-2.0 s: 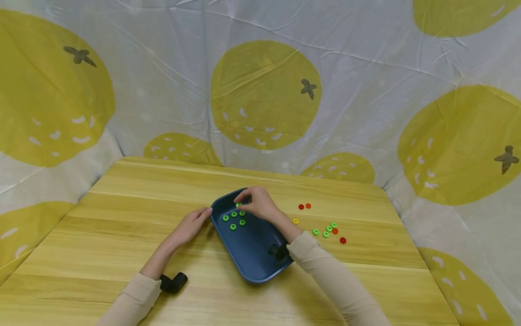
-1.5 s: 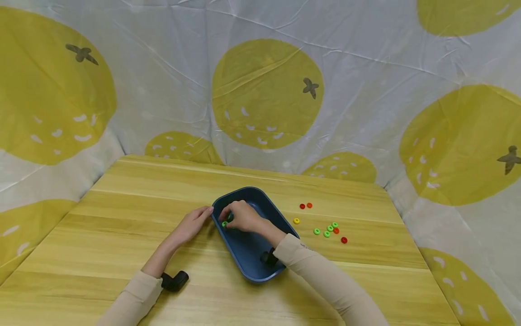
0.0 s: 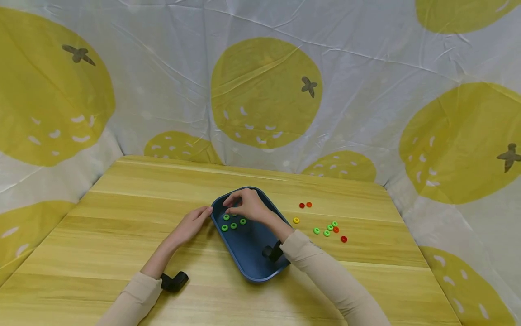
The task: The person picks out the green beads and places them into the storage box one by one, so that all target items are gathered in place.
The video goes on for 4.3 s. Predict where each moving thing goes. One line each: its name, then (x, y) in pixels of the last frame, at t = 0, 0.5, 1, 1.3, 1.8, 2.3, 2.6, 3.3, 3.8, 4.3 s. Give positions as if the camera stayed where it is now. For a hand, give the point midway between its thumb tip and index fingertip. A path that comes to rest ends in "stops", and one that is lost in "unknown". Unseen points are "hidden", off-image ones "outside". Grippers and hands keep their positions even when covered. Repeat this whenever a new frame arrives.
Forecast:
green ring bead: (317, 231) (317, 231) (317, 231) (317, 231) (317, 231) (316, 230) (316, 230) (307, 208) (285, 193) (261, 190)
right hand: (219, 210) (241, 198) (280, 193) (296, 202) (308, 223) (309, 231) (309, 230) (299, 208) (277, 195) (254, 191)

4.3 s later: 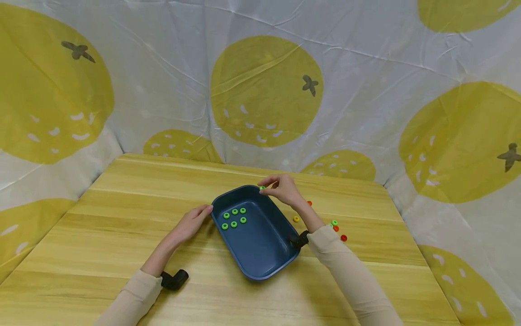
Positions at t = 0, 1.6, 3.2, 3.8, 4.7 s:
green ring bead: (261, 188) (249, 214) stops
right hand: (254, 189) (241, 212) (293, 196) (315, 216) (319, 233)

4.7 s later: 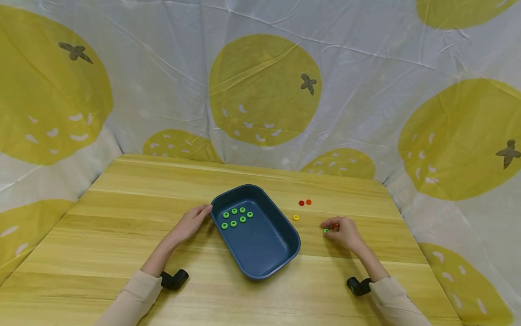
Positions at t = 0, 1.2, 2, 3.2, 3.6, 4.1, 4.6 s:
green ring bead: (326, 230) (315, 210) (276, 189) (235, 212) (236, 216) stops
right hand: (319, 231) (308, 210) (268, 190) (228, 214) (227, 218) (226, 219) (229, 208)

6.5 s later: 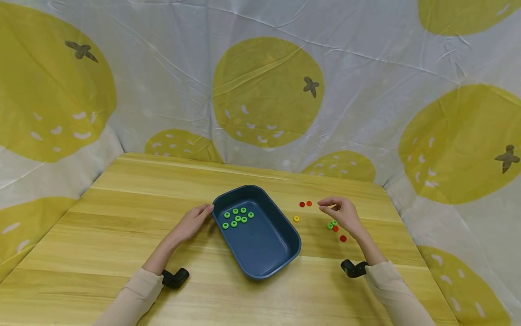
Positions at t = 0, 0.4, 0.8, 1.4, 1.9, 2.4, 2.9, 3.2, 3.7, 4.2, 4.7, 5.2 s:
green ring bead: (335, 223) (335, 223) (334, 223) (333, 221) (329, 212) (310, 199) (281, 190) (264, 192) (236, 211) (232, 231) stops
right hand: (314, 207) (327, 215) (328, 221) (328, 221) (323, 212) (303, 200) (274, 191) (257, 193) (230, 213) (224, 234) (224, 233) (229, 216)

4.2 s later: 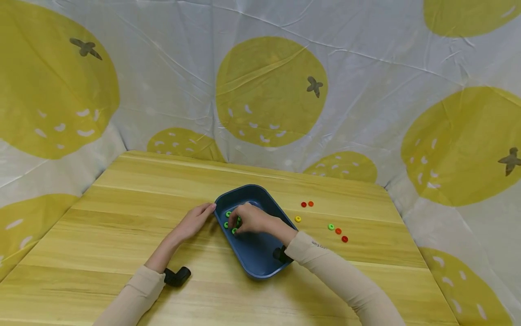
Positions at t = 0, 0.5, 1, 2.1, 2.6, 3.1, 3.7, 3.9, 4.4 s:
right hand: (226, 233) (226, 232) (231, 215) (272, 191) (303, 198) (326, 210) (325, 229) (325, 229) (325, 225)

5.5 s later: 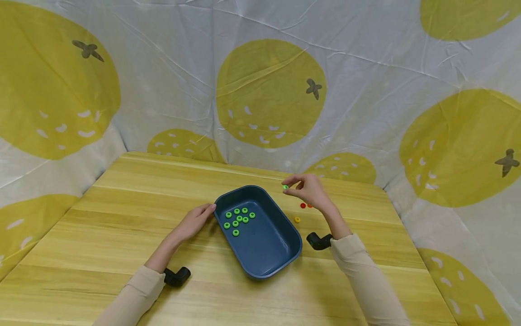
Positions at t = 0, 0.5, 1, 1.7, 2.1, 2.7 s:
green ring bead: (285, 187) (263, 190) (243, 216) (244, 228) stops
right hand: (278, 189) (255, 192) (235, 219) (236, 230) (235, 223) (238, 203)

